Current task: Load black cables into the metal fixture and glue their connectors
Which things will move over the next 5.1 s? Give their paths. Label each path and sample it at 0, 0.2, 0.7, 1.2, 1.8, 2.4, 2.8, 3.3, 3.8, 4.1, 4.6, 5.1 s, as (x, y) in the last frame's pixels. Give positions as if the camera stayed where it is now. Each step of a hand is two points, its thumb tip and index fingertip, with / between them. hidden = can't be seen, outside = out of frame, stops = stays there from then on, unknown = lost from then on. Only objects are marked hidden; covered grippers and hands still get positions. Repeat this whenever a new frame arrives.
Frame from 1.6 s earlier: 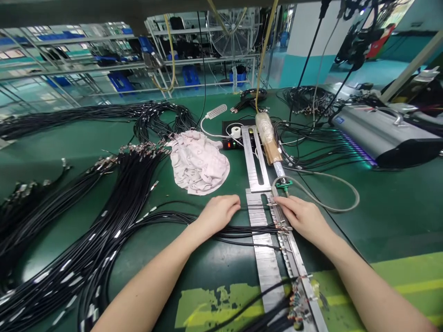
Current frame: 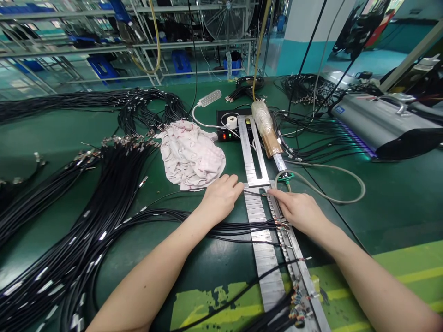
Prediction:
black cable with metal connector: hidden hidden hidden (254, 222) (251, 200) stops
black cable with metal connector: hidden hidden hidden hidden hidden hidden hidden (253, 222) (254, 210) (253, 203) stops
left hand: (231, 190)/(236, 194) (233, 196)/(248, 192) (231, 203)/(248, 196) (249, 225)/(246, 228) (239, 198)/(236, 205) (242, 202)/(242, 203) (237, 201)/(249, 201) (250, 222)/(244, 219) (243, 212)/(241, 218) (234, 202)/(236, 208) (238, 205)/(240, 210) (235, 210)/(246, 205)
right hand: (281, 200)/(268, 192) (281, 203)/(262, 193) (275, 206)/(259, 195) (277, 202)/(265, 197) (285, 197)/(274, 192) (279, 202)/(262, 195) (280, 207)/(261, 198) (281, 201)/(266, 193) (286, 200)/(272, 194) (285, 200)/(273, 194) (280, 207)/(263, 201) (279, 211)/(260, 204)

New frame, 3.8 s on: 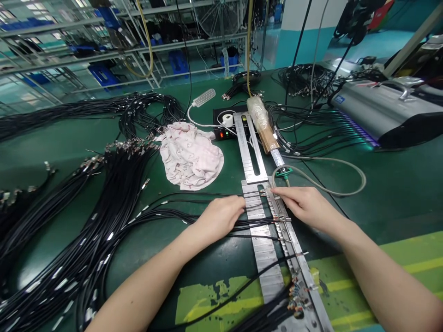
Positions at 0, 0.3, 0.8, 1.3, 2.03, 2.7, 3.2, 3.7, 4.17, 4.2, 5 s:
left hand: (241, 209)/(240, 214) (233, 199)/(235, 205) (237, 202)/(239, 207) (234, 207)/(245, 202) (242, 208)/(242, 211) (240, 204)/(238, 209) (237, 203)/(242, 206) (244, 206)/(246, 207) (236, 213)/(247, 208) (238, 214)/(246, 210) (238, 210)/(236, 215)
right hand: (284, 195)/(269, 190) (283, 195)/(271, 190) (278, 202)/(261, 197) (278, 206)/(259, 200) (288, 190)/(275, 187) (284, 195)/(271, 193) (281, 198)/(269, 197) (279, 208)/(261, 205) (277, 208)/(261, 205) (276, 207)/(261, 204) (283, 194)/(271, 193)

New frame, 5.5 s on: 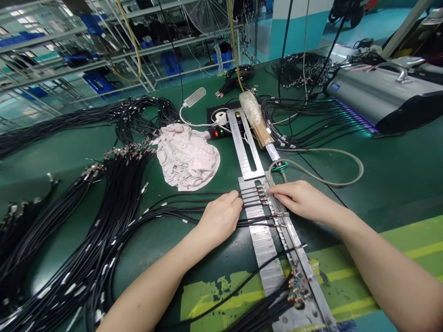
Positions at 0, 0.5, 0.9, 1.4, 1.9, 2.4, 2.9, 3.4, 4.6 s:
left hand: (238, 206)/(236, 211) (235, 211)/(246, 208) (243, 215)/(243, 216) (238, 208)/(236, 215) (236, 208)/(231, 218) (237, 212)/(243, 213) (241, 221)/(243, 223) (243, 222)/(240, 224) (244, 220)/(248, 217)
right hand: (278, 194)/(265, 194) (277, 206)/(259, 206) (275, 204)/(259, 204) (282, 190)/(268, 186) (282, 191)/(268, 190) (278, 206)/(260, 208) (273, 210)/(261, 214) (282, 201)/(269, 198) (280, 215)/(261, 214)

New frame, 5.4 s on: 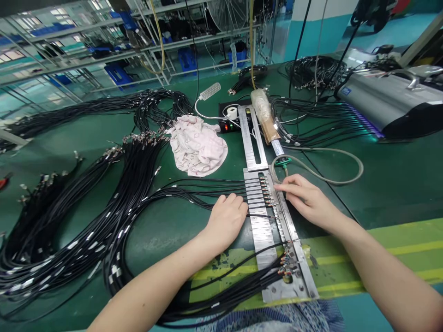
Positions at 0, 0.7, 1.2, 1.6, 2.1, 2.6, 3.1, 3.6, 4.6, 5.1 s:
left hand: (243, 210)/(241, 212) (240, 207)/(238, 211) (234, 207)/(240, 214) (238, 206)/(246, 209) (236, 212)/(251, 208) (261, 182)/(266, 183) (260, 185)/(266, 187) (260, 184)/(263, 187) (258, 188)/(265, 186) (251, 187)/(264, 187)
right hand: (289, 192)/(272, 187) (291, 193)/(276, 190) (289, 198)/(275, 197) (286, 204)/(267, 204) (279, 208)/(264, 210) (281, 210)/(266, 210) (280, 214)/(272, 215) stops

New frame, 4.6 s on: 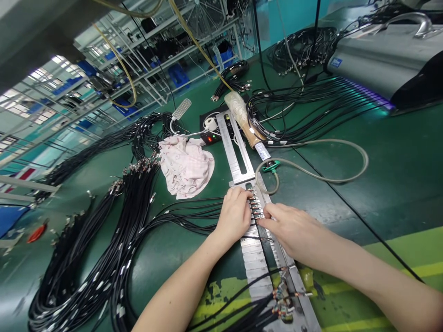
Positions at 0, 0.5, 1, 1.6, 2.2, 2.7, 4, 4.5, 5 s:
black cable with metal connector: (252, 238) (252, 238) (252, 238) (252, 238) (252, 238) (247, 236) (246, 230) stops
left hand: (246, 203)/(253, 198) (238, 203)/(253, 199) (239, 203)/(252, 198) (236, 201)/(253, 199) (238, 202)/(248, 200) (233, 239)/(234, 237) (230, 229)/(230, 236) (228, 241)/(243, 235) (227, 246)/(241, 235)
right hand: (276, 227)/(264, 227) (275, 228)/(266, 230) (275, 228)/(267, 230) (275, 230)/(268, 232) (276, 225)/(262, 224) (277, 211)/(264, 208) (276, 220)/(263, 217) (277, 232)/(261, 232) (271, 232)/(261, 235)

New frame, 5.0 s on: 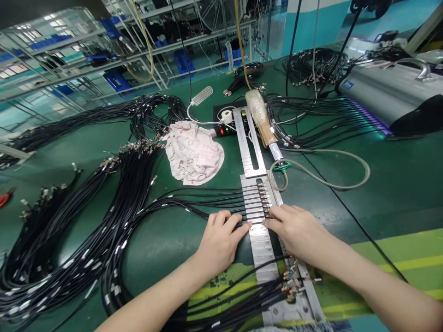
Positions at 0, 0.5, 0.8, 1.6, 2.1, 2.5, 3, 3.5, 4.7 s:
black cable with metal connector: (262, 267) (257, 250) (254, 231) stops
small bunch of black cables: hidden hidden hidden hidden hidden hidden (260, 288) (260, 271) (260, 275)
black cable with metal connector: hidden hidden hidden hidden hidden hidden hidden (257, 257) (254, 236)
left hand: (236, 235)/(250, 226) (242, 256)/(245, 262) (233, 234)/(233, 237) (231, 232)/(231, 239) (234, 237)/(240, 238) (235, 238)/(252, 230) (246, 267)/(247, 262) (237, 261)/(237, 267) (224, 243)/(234, 241)
right hand: (280, 226)/(269, 228) (286, 214)/(271, 213) (292, 209)/(276, 206) (287, 214)/(275, 212) (282, 230)/(267, 232) (278, 229)/(264, 233) (278, 226)/(263, 230) (284, 219)/(270, 218) (282, 236)/(267, 238)

